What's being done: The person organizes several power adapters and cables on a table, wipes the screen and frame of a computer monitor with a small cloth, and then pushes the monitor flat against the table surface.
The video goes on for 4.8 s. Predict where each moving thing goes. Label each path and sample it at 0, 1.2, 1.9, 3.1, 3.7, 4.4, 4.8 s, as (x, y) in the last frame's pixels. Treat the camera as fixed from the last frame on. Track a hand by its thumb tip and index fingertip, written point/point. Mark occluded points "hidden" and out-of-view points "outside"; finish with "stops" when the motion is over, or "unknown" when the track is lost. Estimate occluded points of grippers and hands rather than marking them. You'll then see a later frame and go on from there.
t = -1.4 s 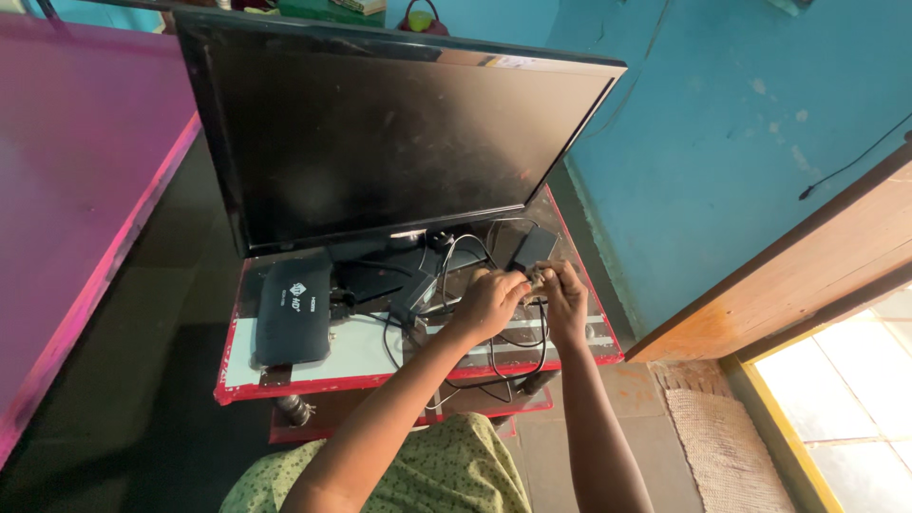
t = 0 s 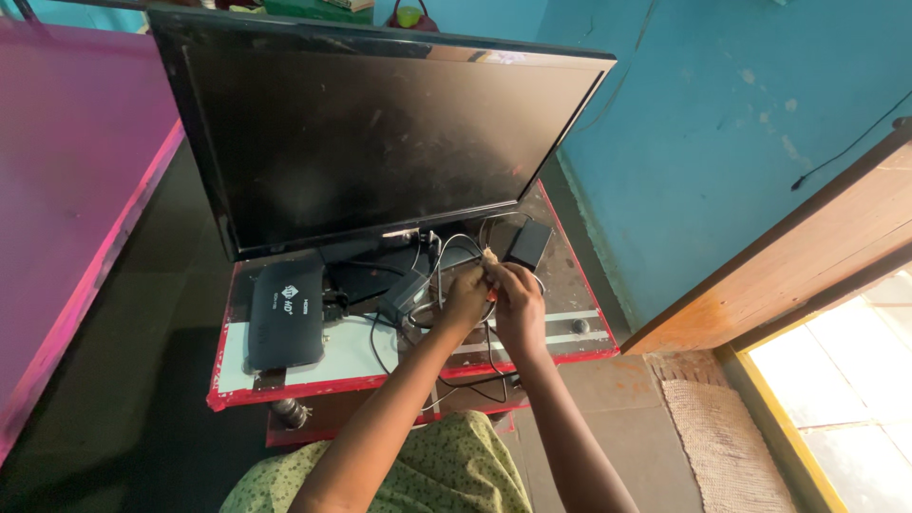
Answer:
small beige cloth: (490, 262) (534, 304) (500, 270) (507, 312) (549, 318) (543, 282) (452, 296)
left hand: (493, 276)/(502, 283) (508, 344)/(500, 318) (474, 332)/(451, 305) (475, 334)/(456, 305) (500, 364)/(507, 343) (462, 298)/(468, 299) (460, 306)/(464, 301)
right hand: (504, 284)/(492, 263) (548, 301)/(539, 295) (489, 286)/(486, 275) (518, 343)/(503, 325) (564, 323)/(558, 310) (564, 279)/(561, 266) (467, 303)/(457, 290)

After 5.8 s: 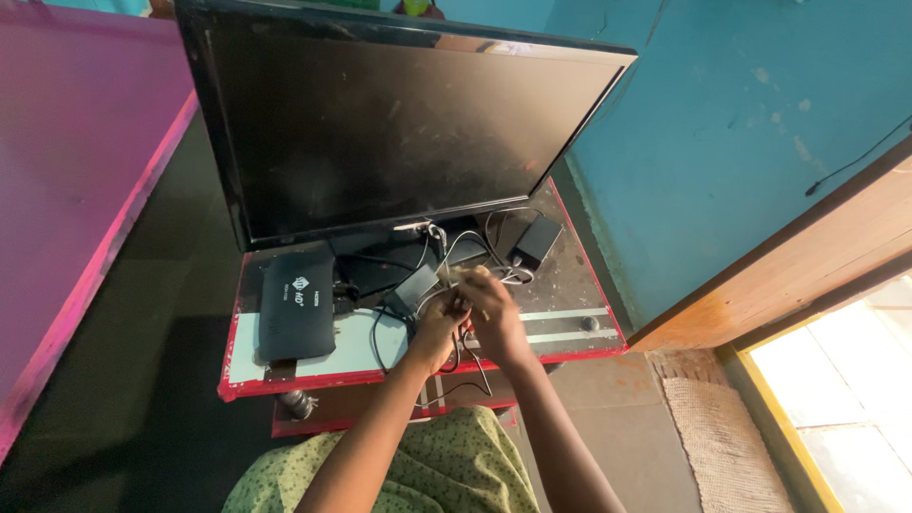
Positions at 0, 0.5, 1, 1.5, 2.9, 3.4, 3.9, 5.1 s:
small beige cloth: (457, 281) (530, 287) (517, 269) (460, 282) (471, 311) (476, 286) (469, 355) (477, 308)
bundle of black cables: (473, 275) (474, 284) (483, 273) (476, 255) (471, 270) (474, 268) (477, 269) (482, 275)
left hand: (470, 302)/(474, 298) (470, 304)/(480, 298) (475, 277)/(481, 274) (467, 249)/(479, 246) (478, 262)/(486, 246) (481, 263)/(491, 245) (481, 264)/(491, 245) (499, 274)/(496, 261)
right hand: (477, 306)/(467, 280) (538, 286)/(536, 275) (523, 269)/(524, 263) (463, 290)/(459, 278) (478, 333)/(467, 322) (478, 306)/(467, 290) (475, 355)/(470, 344) (474, 320)/(474, 311)

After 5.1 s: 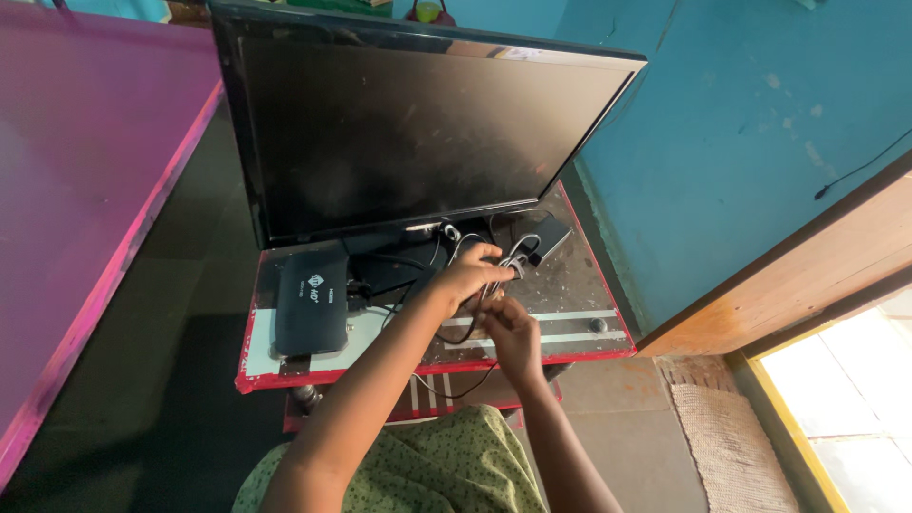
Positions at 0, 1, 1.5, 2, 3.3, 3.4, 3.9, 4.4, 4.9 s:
small beige cloth: (486, 306) (467, 336) (509, 298) (495, 270) (480, 284) (476, 281) (501, 281) (497, 265) (491, 259)
bundle of black cables: (492, 274) (485, 260) (483, 252) (480, 250) (476, 254) stops
left hand: (509, 273)/(505, 260) (489, 244)/(491, 255) (479, 240)/(480, 254) (473, 233)/(476, 245) (466, 243)/(471, 252) (468, 247)/(472, 251) (466, 250)/(472, 258) (476, 261)/(483, 268) (474, 259)/(481, 265)
right hand: (483, 318)/(483, 309) (475, 348)/(468, 332) (509, 308)/(520, 291) (501, 290)/(499, 275) (482, 293)/(482, 284) (481, 292)/(481, 280) (509, 292)/(507, 278) (505, 270)/(506, 255) (500, 271)/(499, 253)

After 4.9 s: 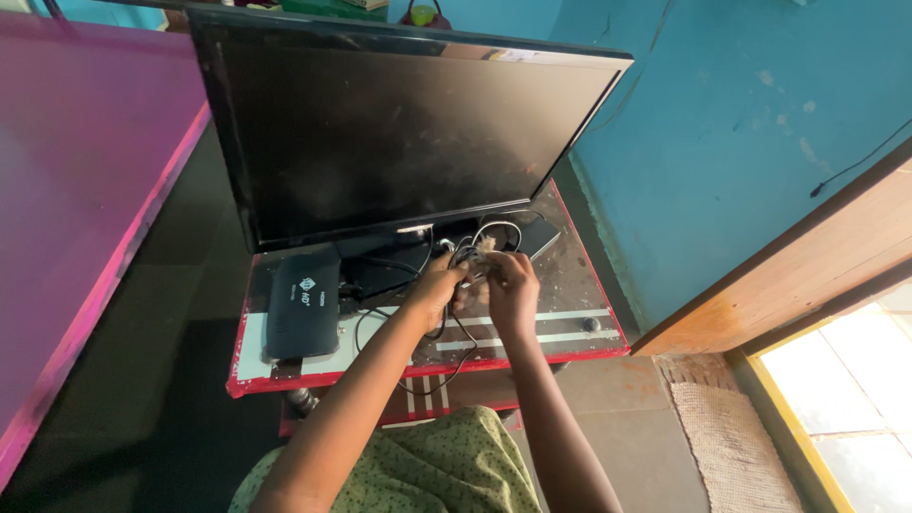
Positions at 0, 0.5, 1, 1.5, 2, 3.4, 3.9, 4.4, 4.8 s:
small beige cloth: (483, 262) (554, 278) (516, 283) (535, 270) (512, 279) (465, 322) (506, 260) (494, 264) (470, 295)
bundle of black cables: (466, 262) (475, 265) (489, 277) (474, 300) (471, 299) (478, 296) (470, 304) (472, 307) (478, 301)
left hand: (467, 262)/(474, 268) (471, 264)/(472, 247) (484, 287)/(487, 263) (487, 357)/(506, 328) (489, 377)/(495, 339) (454, 349)/(442, 320) stops
right hand: (492, 274)/(491, 255) (561, 271)/(568, 261) (521, 279)/(524, 267) (537, 285)/(533, 276) (525, 274)/(522, 270) (473, 321)/(460, 312) (503, 282)/(498, 266) (505, 277)/(497, 265) (481, 315)/(465, 301)

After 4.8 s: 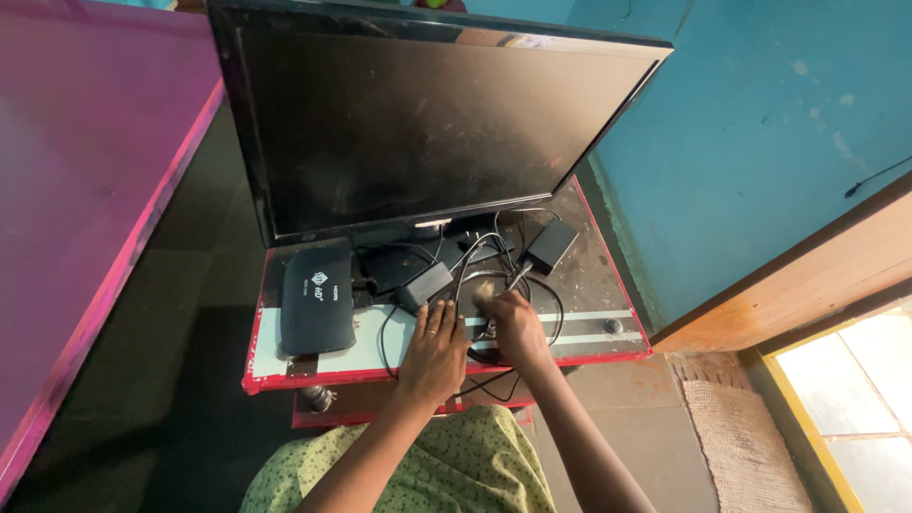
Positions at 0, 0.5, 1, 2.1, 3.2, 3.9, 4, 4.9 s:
small beige cloth: (487, 295) (516, 262) (490, 267) (464, 270) (512, 266) (511, 281) (521, 284) (570, 257)
left hand: (469, 344)/(458, 316) (468, 340)/(451, 307) (467, 338)/(448, 306) (462, 340)/(453, 310) (469, 332)/(460, 310) (469, 334)/(481, 314) stops
right hand: (498, 316)/(482, 300) (515, 277)/(512, 269) (489, 281)/(482, 269) (469, 289)/(463, 269) (494, 286)/(506, 263) (514, 291)/(517, 282) (530, 291)/(531, 286) (592, 259)/(584, 256)

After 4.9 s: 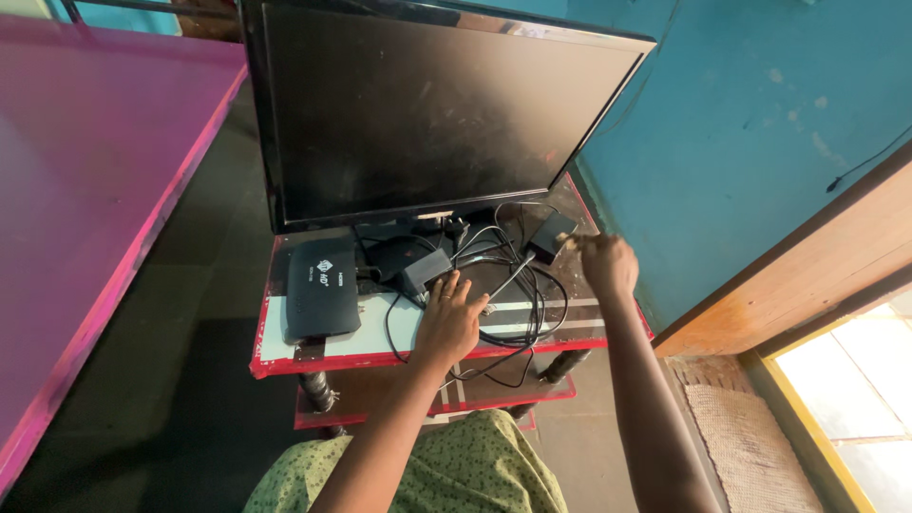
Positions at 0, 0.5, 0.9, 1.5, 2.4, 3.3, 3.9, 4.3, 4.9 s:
small beige cloth: (570, 242) (556, 241) (537, 241) (539, 235) (556, 233) (544, 258) (569, 236) (577, 228) (560, 267)
right hand: (591, 243)/(582, 241) (573, 230)/(561, 221) (540, 243)/(540, 223) (543, 239)/(540, 217) (561, 251)/(547, 237) (556, 275)/(555, 270) (573, 241)/(567, 236) (578, 234)/(573, 234) (576, 257)/(565, 252)

